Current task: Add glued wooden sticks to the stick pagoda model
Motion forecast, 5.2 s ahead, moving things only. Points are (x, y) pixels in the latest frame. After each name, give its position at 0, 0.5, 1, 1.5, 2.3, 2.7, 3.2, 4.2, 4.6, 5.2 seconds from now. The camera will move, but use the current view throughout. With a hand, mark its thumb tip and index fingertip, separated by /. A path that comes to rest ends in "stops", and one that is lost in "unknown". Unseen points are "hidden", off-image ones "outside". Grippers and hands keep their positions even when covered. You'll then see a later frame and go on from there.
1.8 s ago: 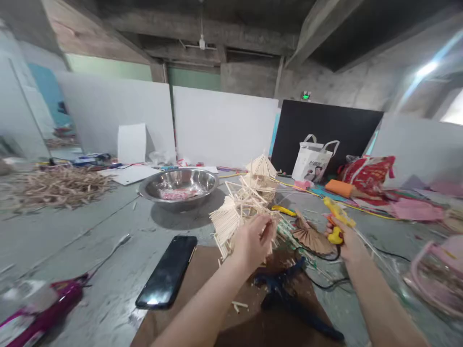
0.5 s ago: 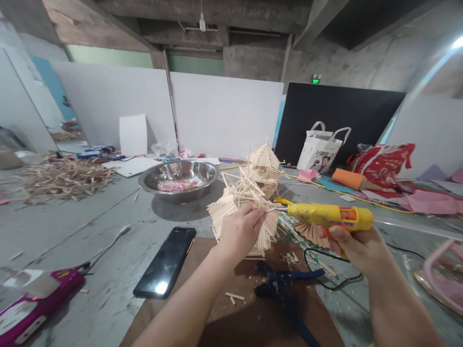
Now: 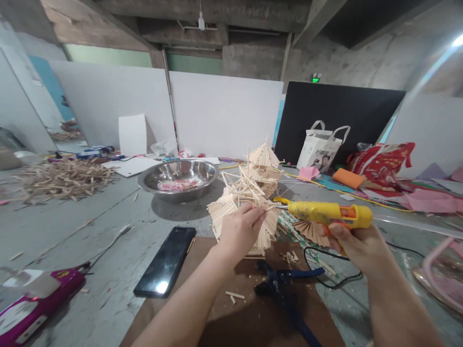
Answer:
yellow hot glue gun: (333, 216) (339, 225) (341, 226) (338, 223) (341, 204) (319, 226) (320, 239) (320, 239) hidden hidden
short wooden stick: (268, 207) (265, 210) (265, 211) (265, 208) (261, 205) (250, 200) (250, 197) (253, 199) (256, 198) (257, 196)
left hand: (265, 215)/(268, 213) (262, 205)/(260, 210) (262, 205)/(260, 209) (263, 206)/(260, 211) (256, 202)/(252, 206) (249, 199)/(246, 202) (247, 195)/(247, 196) (250, 197)/(250, 200) stops
right hand: (327, 226)/(323, 235) (329, 237)/(322, 236) (329, 238)/(323, 235) (329, 235)/(324, 233) (337, 203)/(336, 220) (318, 220)/(323, 237) (321, 205)/(326, 212) (290, 199)/(290, 204) (271, 193)/(268, 195) (267, 196)/(264, 196)

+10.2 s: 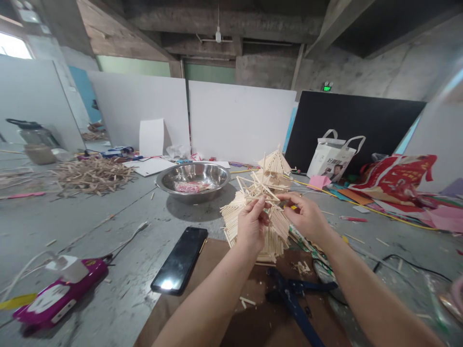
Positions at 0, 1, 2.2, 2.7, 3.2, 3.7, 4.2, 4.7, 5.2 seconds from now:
left hand: (265, 200)/(267, 198) (265, 200)/(266, 197) (265, 200)/(267, 199) (265, 200)/(267, 198) (265, 200)/(266, 199) (270, 204)/(267, 196) (275, 220)/(269, 212) (260, 244)/(258, 239) (235, 202)/(234, 192)
right hand: (287, 209)/(275, 199) (287, 209)/(275, 198) (287, 209)/(275, 199) (287, 209)/(275, 199) (287, 208)/(275, 199) (289, 209)/(279, 198) (303, 223)/(294, 215) (298, 228)/(293, 222) (263, 202)/(258, 196)

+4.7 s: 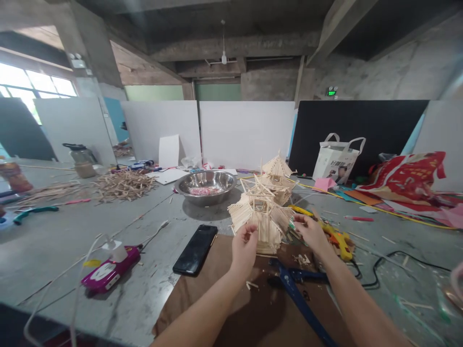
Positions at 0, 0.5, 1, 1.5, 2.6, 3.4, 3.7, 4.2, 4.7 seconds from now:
left hand: (259, 231)/(258, 228) (237, 198)/(237, 190) (243, 192)/(247, 188) (243, 194)/(248, 190) (243, 193)/(248, 190) (244, 194)/(249, 190) (243, 194)/(249, 190) (242, 193)/(248, 189) (232, 193)/(235, 190)
right hand: (295, 222)/(292, 217) (258, 196)/(255, 192) (250, 196)/(248, 194) (250, 197)/(252, 200) (250, 197)/(252, 199) (250, 197)/(252, 200) (250, 196)/(252, 199) (253, 197)/(253, 192) (294, 200)/(294, 198)

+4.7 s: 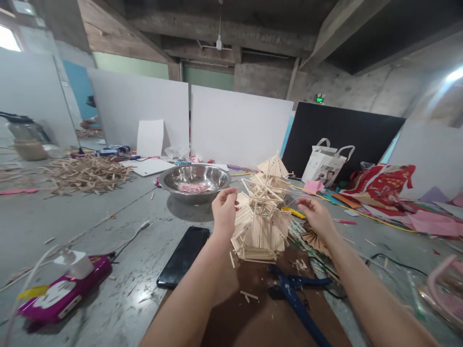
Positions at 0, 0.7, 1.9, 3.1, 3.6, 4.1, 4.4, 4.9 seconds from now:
left hand: (235, 195)/(237, 191) (244, 235)/(240, 222) (228, 207)/(220, 203) (257, 267)/(256, 269) (247, 271)/(247, 274) (249, 273)/(246, 276) (247, 273)/(247, 274) (246, 265)/(248, 255)
right hand: (298, 205)/(297, 202) (290, 212)/(287, 214) (294, 235)/(290, 232) (289, 270)/(285, 270) (307, 246)/(303, 247) (323, 253)/(324, 258) (329, 256)/(327, 260) (291, 248)/(289, 242)

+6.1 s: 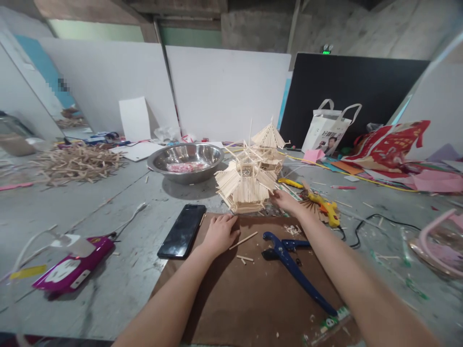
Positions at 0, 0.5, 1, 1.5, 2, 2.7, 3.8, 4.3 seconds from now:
long wooden stick: (243, 241) (243, 241) (243, 241) (243, 241) (252, 237) (250, 228) (247, 229) (246, 225)
blue-handled cutter: (282, 251) (282, 251) (282, 251) (282, 251) (282, 251) (285, 253) (277, 240) (277, 240)
left hand: (238, 231)/(238, 220) (237, 229)/(233, 224) (236, 230)/(237, 223) (237, 236)/(238, 237) (250, 243)/(250, 237) (246, 236)/(249, 228) (246, 239)/(249, 229) (246, 242)/(250, 229)
right hand: (271, 201)/(268, 200) (280, 214)/(279, 210) (274, 230)/(272, 230) (278, 233)/(275, 236) (281, 217)/(278, 211) (292, 275)/(297, 266) (321, 182)/(320, 182) unknown

